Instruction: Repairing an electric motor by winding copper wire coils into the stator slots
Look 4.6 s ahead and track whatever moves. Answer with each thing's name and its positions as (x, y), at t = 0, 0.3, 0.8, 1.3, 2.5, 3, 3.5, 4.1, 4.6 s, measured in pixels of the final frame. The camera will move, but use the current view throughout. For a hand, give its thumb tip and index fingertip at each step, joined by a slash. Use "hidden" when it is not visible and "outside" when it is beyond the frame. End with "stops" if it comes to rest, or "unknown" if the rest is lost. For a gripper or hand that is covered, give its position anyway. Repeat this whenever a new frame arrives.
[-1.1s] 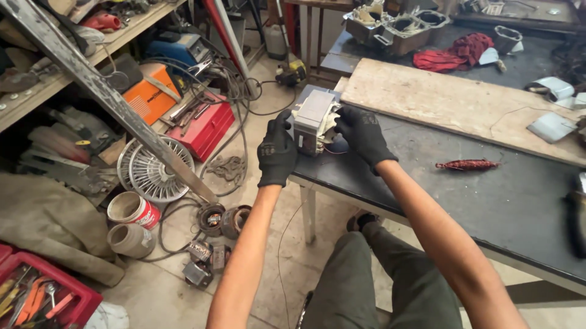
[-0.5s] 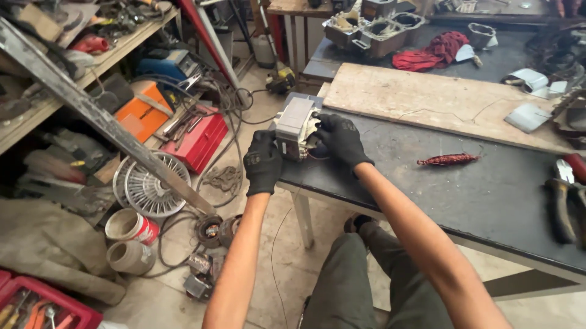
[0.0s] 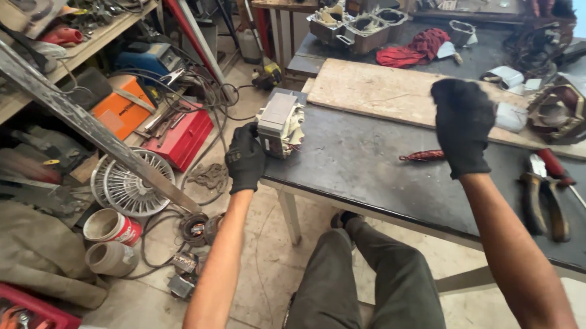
thin copper wire strand: (385, 99) (379, 113) (304, 146) (301, 151) (338, 143) (298, 140) (308, 130) (244, 124) (206, 158)
left hand: (253, 141)/(257, 125) (254, 140)/(258, 129) (252, 140)/(256, 127) (249, 140)/(242, 107) (250, 141)/(254, 114) (250, 138)/(258, 123) (256, 135)/(257, 128) (209, 127)/(213, 130) (124, 193)/(136, 195)
right hand: (436, 93)/(431, 92) (440, 104)/(433, 99) (315, 126)/(317, 115) (298, 120)/(296, 109) (366, 142)/(365, 132) (308, 140)/(302, 129) (319, 136)/(318, 129) (357, 140)/(353, 133) (377, 141)/(368, 127)

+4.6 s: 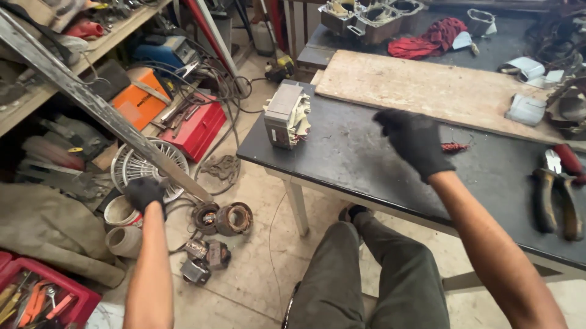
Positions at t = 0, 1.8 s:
thin copper wire strand: (220, 146) (290, 218)
left hand: (143, 177)/(154, 179) (207, 325)/(200, 317)
right hand: (388, 129)/(379, 115) (350, 162)/(349, 149)

